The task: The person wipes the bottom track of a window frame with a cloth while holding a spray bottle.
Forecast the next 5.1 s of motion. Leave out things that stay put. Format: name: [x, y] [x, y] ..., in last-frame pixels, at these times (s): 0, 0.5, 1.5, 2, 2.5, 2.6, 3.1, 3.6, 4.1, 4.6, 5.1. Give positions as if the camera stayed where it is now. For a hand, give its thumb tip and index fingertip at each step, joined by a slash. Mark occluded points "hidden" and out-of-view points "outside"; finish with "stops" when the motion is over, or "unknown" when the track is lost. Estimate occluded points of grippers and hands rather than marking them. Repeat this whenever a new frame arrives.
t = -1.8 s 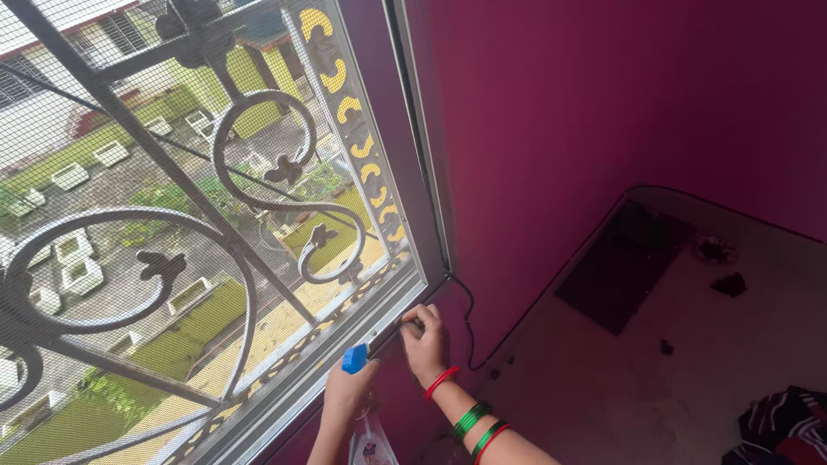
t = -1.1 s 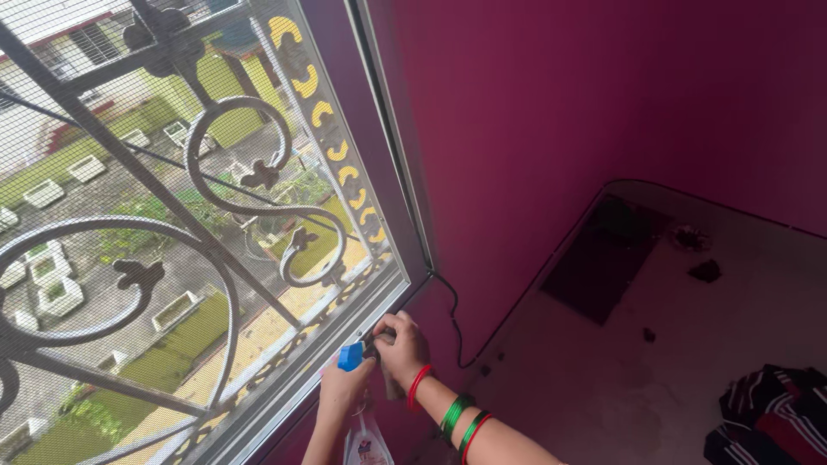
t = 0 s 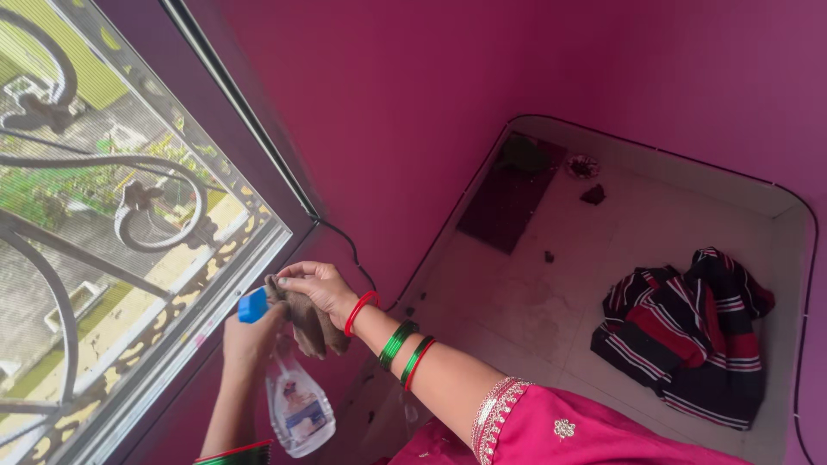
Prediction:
clear spray bottle with blue nozzle: [288, 382] [275, 379] [261, 369] [262, 359] [256, 375] [255, 375] [272, 355] [279, 334] [284, 339] [287, 356] [292, 355]
brown cloth: [306, 320] [304, 337] [351, 295] [343, 300] [271, 298] [268, 305] [311, 308] [311, 302] [302, 292] [300, 276] [294, 278]
left hand: [279, 306]/[278, 307] [278, 309]/[276, 315] [275, 316]/[273, 331] [273, 312]/[270, 328] [271, 320]/[265, 335] [273, 318]/[267, 333] [291, 296]/[283, 314] [294, 273]/[280, 297] [292, 279]/[286, 300] [294, 294]/[286, 308] [296, 294]/[284, 289]
right hand: [282, 281]/[279, 278] [282, 300]/[278, 291] [289, 264]/[289, 265] [281, 277]/[276, 271] [277, 293]/[273, 281] [269, 302]/[265, 290] [302, 275]/[301, 266] [301, 272]/[299, 264] [297, 271]/[288, 262] [297, 269]/[297, 263] [299, 273]/[295, 267]

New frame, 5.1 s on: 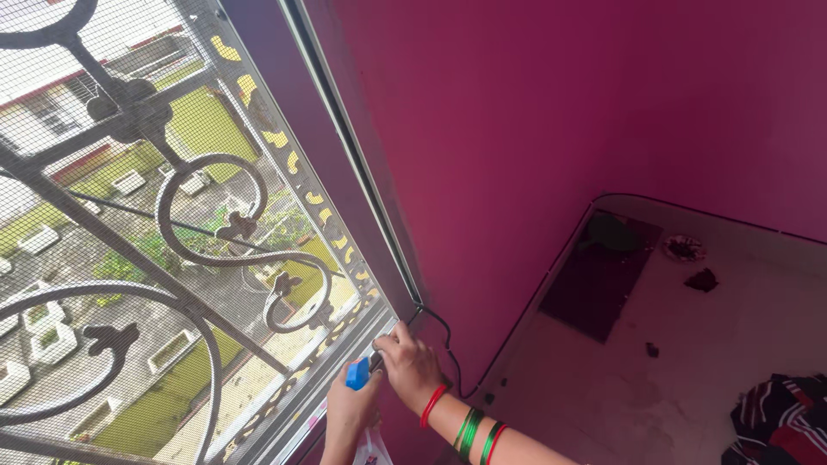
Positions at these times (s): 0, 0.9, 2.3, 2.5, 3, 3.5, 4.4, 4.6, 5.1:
clear spray bottle with blue nozzle: [370, 442] [364, 453] [361, 456] [369, 456] [376, 454] stops
brown cloth: [377, 358] [455, 365] [390, 359] [402, 344] [396, 362] [396, 376] [403, 347] [385, 367] [391, 359]
left hand: [376, 373]/[362, 365] [371, 389]/[357, 362] [368, 388]/[355, 360] [375, 394]/[357, 358] [381, 395]/[357, 358] stops
right hand: [383, 353]/[379, 345] [401, 333]/[394, 322] [386, 358]/[384, 351] [396, 338]/[398, 332] [400, 329]/[397, 323] [401, 342]/[403, 336] [399, 339]/[399, 335] [382, 360]/[381, 354] [391, 343]/[394, 340]

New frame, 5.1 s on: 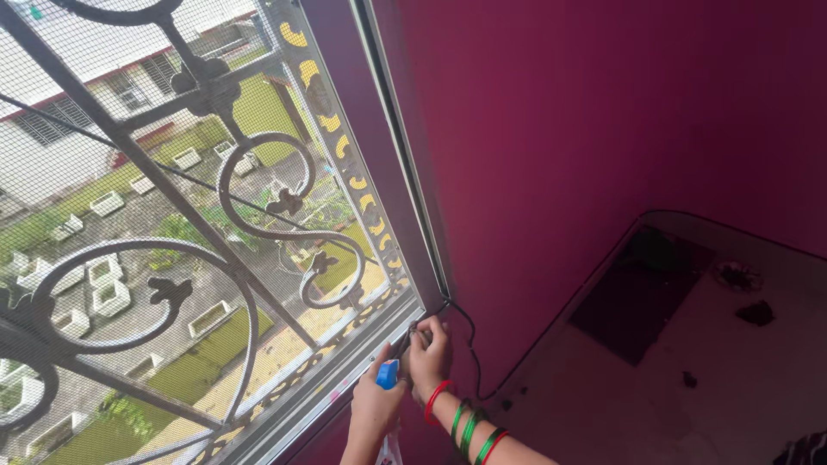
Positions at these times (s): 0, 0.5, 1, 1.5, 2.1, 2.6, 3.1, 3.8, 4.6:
clear spray bottle with blue nozzle: [390, 442] [388, 439] [379, 417] [397, 422] [366, 445] outside [356, 439] [415, 389] [414, 393]
brown cloth: [413, 349] [408, 359] [429, 357] [418, 397] [379, 423] [355, 428] [428, 390] [453, 348] [432, 321]
left hand: [401, 384]/[384, 344] [399, 381]/[380, 342] [389, 375]/[386, 383] [364, 359]/[377, 372] [323, 377]/[338, 378] [285, 382]/[305, 367] [356, 370]/[362, 367] [406, 325]/[402, 339] [407, 328]/[396, 333]
right hand: [415, 333]/[419, 331] [412, 339]/[416, 335] [430, 317]/[431, 315] [402, 375]/[388, 386] [359, 403]/[347, 421] [337, 403]/[335, 391] [426, 380]/[433, 346] [454, 355]/[448, 323] [434, 342]/[427, 302]

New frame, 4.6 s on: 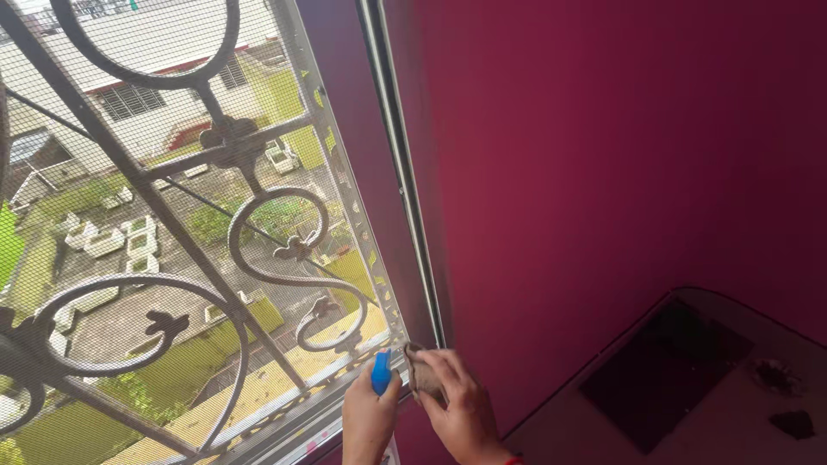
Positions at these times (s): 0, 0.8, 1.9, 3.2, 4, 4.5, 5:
clear spray bottle with blue nozzle: [389, 443] [369, 407] [333, 410] [366, 448] [381, 450] [366, 441] [344, 452]
brown cloth: [423, 375] [411, 382] [397, 410] [398, 398] [444, 378] [421, 375] [391, 371]
left hand: [396, 372]/[386, 373] [383, 395]/[377, 388] [351, 399]/[345, 393] [355, 378]/[369, 383] [399, 405]/[400, 389] [378, 389]/[370, 375] [346, 389]/[339, 382]
right hand: [420, 397]/[421, 353] [407, 376]/[418, 358] [431, 367]/[405, 369] [437, 401]/[413, 407] [459, 344]/[441, 352] [435, 360]/[419, 334] [406, 352]/[387, 322]

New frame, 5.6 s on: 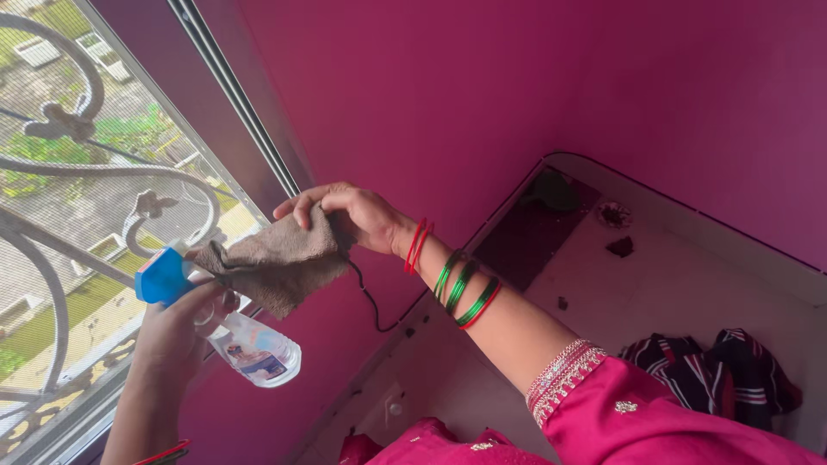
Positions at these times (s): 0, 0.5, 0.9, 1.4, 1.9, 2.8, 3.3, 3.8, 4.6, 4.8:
clear spray bottle with blue nozzle: [236, 336] [193, 341] [220, 359] [268, 357] [301, 349] [235, 393] [208, 372] [178, 327] [195, 303] [178, 343]
brown cloth: [282, 261] [280, 281] [272, 289] [297, 278] [294, 265] [271, 336] [287, 325] [322, 310] [276, 247] [268, 256]
left hand: [216, 284]/[221, 277] [209, 297]/[207, 260] [251, 295]/[234, 272] [293, 301]/[275, 279] [298, 296]/[285, 276] [235, 349]/[246, 369] [149, 308]/[178, 291] [219, 273]/[215, 277] [229, 287]/[223, 291] [232, 302]/[224, 304]
right hand: [325, 210]/[312, 226] [300, 288]/[281, 275] [299, 275]/[265, 261] [308, 252]/[284, 246] [292, 284]/[290, 270] [292, 334]/[284, 328] [302, 339]/[283, 343] [333, 305]/[339, 297] [266, 241]/[283, 244] [289, 231]/[272, 252]

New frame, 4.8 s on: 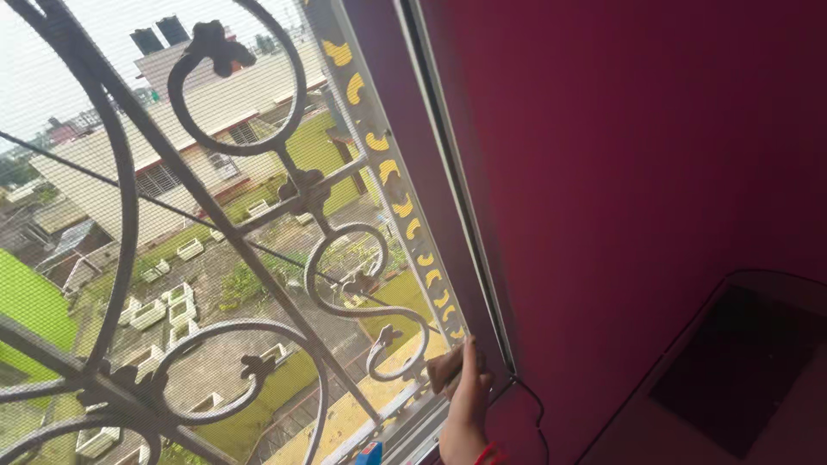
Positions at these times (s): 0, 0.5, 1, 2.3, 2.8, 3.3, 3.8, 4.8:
clear spray bottle with blue nozzle: [370, 456] outside outside [421, 443] [428, 452] [428, 443] [407, 441] outside
brown cloth: [450, 369] [483, 384] [467, 363] [460, 389] [457, 394] [455, 392] [461, 388] [442, 372]
left hand: [417, 417]/[406, 417] [412, 459]/[401, 450] outside [448, 450]/[427, 421] [453, 398]/[428, 381] [449, 399]/[431, 401] [432, 423]/[418, 425] [438, 438]/[415, 431]
right hand: [471, 345]/[451, 365] [483, 364]/[490, 368] [440, 385]/[470, 349] [457, 417]/[480, 380] [455, 416]/[472, 377] [447, 405]/[468, 373] [453, 410]/[474, 371] [438, 407]/[454, 355]

